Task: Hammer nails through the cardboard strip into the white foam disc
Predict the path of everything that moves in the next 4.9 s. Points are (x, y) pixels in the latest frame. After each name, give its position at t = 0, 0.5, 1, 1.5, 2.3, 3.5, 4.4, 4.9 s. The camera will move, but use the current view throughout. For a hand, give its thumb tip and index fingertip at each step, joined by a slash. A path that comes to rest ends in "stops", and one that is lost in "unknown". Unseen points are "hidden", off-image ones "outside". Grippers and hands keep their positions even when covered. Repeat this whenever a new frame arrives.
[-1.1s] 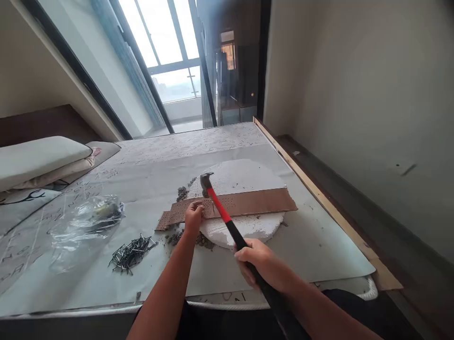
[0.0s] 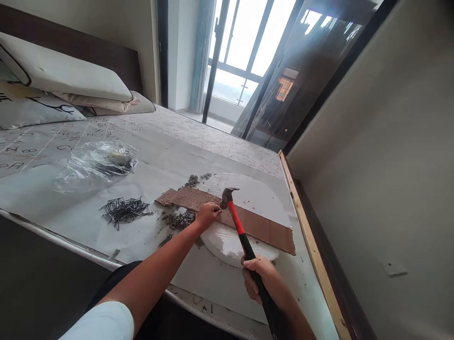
claw hammer with red and black handle: (247, 246) (250, 247) (241, 247) (246, 244) (245, 264) (253, 249) (265, 247) (268, 262)
left hand: (223, 210)/(223, 214) (221, 211)/(223, 214) (219, 212)/(221, 215) (214, 204)/(216, 204) (176, 222)/(177, 224) (191, 247)/(193, 244) unknown
right hand: (246, 264)/(249, 272) (243, 267)/(244, 273) (241, 266)/(244, 273) (243, 265)/(244, 270) (243, 282)/(242, 280) (248, 275)/(251, 271) (251, 262)/(256, 262) (260, 282)/(260, 284)

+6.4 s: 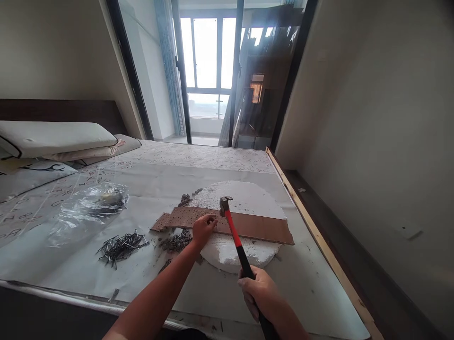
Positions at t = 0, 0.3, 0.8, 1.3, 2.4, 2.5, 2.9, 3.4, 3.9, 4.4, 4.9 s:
claw hammer with red and black handle: (243, 257) (244, 256) (245, 257) (237, 256) (234, 259) (234, 257) (238, 255) (235, 257) (236, 260) (232, 262) (238, 263)
left hand: (217, 220)/(217, 217) (218, 218)/(218, 219) (218, 218)/(219, 219) (218, 221)/(220, 221) (217, 222)/(219, 222) (217, 222)/(219, 222) (217, 222)/(219, 223) (217, 222)/(218, 223) (217, 223)/(219, 224) stops
right hand: (240, 282)/(241, 282) (240, 281)/(243, 282) (242, 282)/(244, 280) (235, 280)/(237, 280) (231, 281)/(231, 279) (232, 280)/(232, 278) (234, 280)/(234, 277) (232, 283)/(232, 279) (233, 287)/(233, 282) (233, 290)/(232, 285) (234, 290)/(233, 287)

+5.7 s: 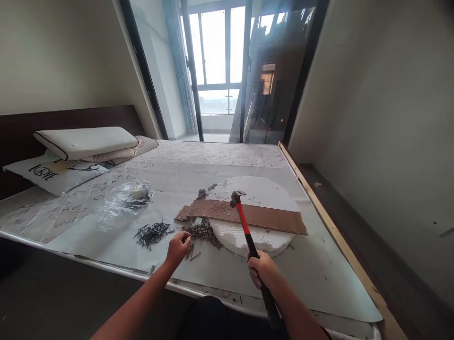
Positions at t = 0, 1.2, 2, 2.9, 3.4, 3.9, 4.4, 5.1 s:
claw hammer with red and black handle: (252, 246) (264, 239) (266, 233) (259, 233) (255, 235) (250, 244) stops
small metal nail: hidden (225, 213) (234, 207) (235, 209) (234, 210) (232, 211) (232, 214) (229, 208)
left hand: (190, 237)/(192, 238) (229, 212)/(228, 214) (238, 206)/(236, 211) (236, 208)/(236, 213) (235, 210)/(235, 216) (233, 211)/(234, 217) (234, 213)/(235, 218) (227, 209)/(230, 211)
right hand: (250, 265)/(249, 261) (258, 254)/(258, 250) (263, 252)/(263, 247) (259, 256)/(257, 251) (252, 256)/(249, 253) (248, 265)/(247, 260) stops

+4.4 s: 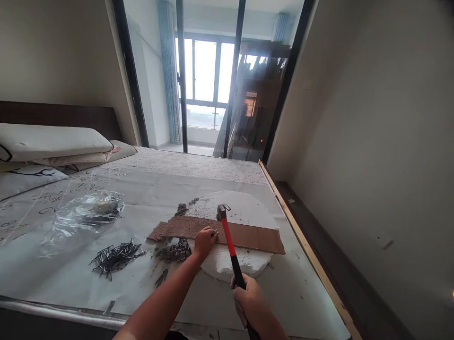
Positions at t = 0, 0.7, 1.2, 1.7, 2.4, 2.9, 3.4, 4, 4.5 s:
claw hammer with red and black handle: (236, 266) (234, 269) (238, 275) (239, 277) (242, 275) (246, 266) (256, 255) (252, 263) (249, 264)
left hand: (217, 232)/(218, 238) (211, 228)/(213, 230) (162, 269)/(165, 271) (163, 280)/(165, 280) (168, 269)/(168, 266) (202, 246)/(197, 246) (226, 221)/(223, 221) (222, 225)/(224, 226) (225, 227)/(227, 230)
right hand: (234, 292)/(232, 287) (233, 294)/(232, 288) (233, 295)/(233, 291) (232, 296)/(235, 291) (234, 292)/(242, 289) (241, 284)/(243, 282) (253, 277)/(252, 271) (248, 286)/(246, 281) (247, 290)/(244, 285)

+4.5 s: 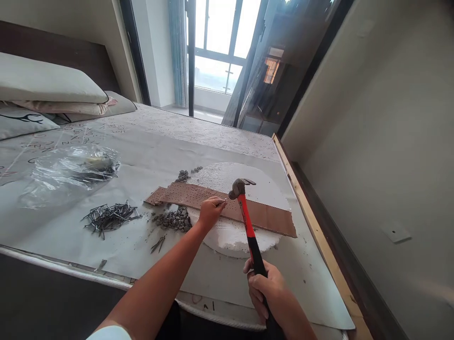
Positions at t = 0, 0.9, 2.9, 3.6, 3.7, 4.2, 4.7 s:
claw hammer with red and black handle: (255, 249) (246, 253) (245, 260) (258, 256) (262, 258) (271, 262) (265, 256)
small metal nail: hidden hidden hidden (218, 208) (223, 206) (227, 203) (229, 202)
left hand: (227, 201)/(229, 204) (225, 206)/(227, 212) (158, 246)/(156, 246) (222, 208)/(221, 213) (226, 205)/(225, 208) (230, 202)/(230, 204) (230, 202)/(229, 206)
right hand: (251, 281)/(246, 272) (245, 284)/(239, 276) (239, 285)/(235, 273) (253, 284)/(246, 270) (257, 288)/(249, 273) (270, 297)/(258, 281) (264, 293)/(258, 278)

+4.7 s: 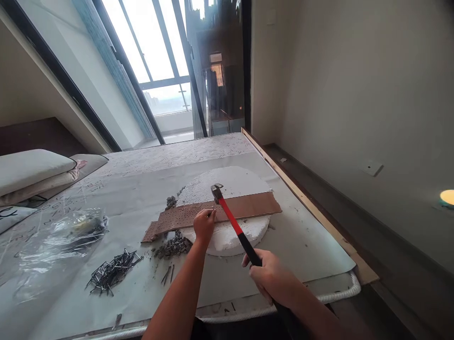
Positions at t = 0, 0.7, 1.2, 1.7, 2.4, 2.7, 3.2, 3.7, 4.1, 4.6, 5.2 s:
claw hammer with red and black handle: (247, 246) (243, 242) (239, 246) (242, 248) (240, 259) (232, 264) (232, 269) (238, 268) (246, 260) (256, 245) (250, 248)
small metal nail: hidden hidden hidden hidden hidden hidden hidden hidden (189, 233) (216, 212) (217, 211)
left hand: (215, 211)/(216, 214) (214, 213)/(217, 217) (213, 216)/(216, 222) (209, 217)/(212, 214) (182, 235)/(186, 229) (152, 252)/(158, 243) (156, 286)/(159, 284) unknown
right hand: (253, 277)/(246, 267) (247, 271)/(243, 265) (244, 274)/(244, 267) (247, 276)/(246, 271) (237, 284)/(241, 279) (231, 288)/(235, 281) (228, 293)/(231, 285) (236, 294)/(237, 284) (243, 286)/(245, 280) (254, 271)/(254, 266) (251, 278)/(253, 274)

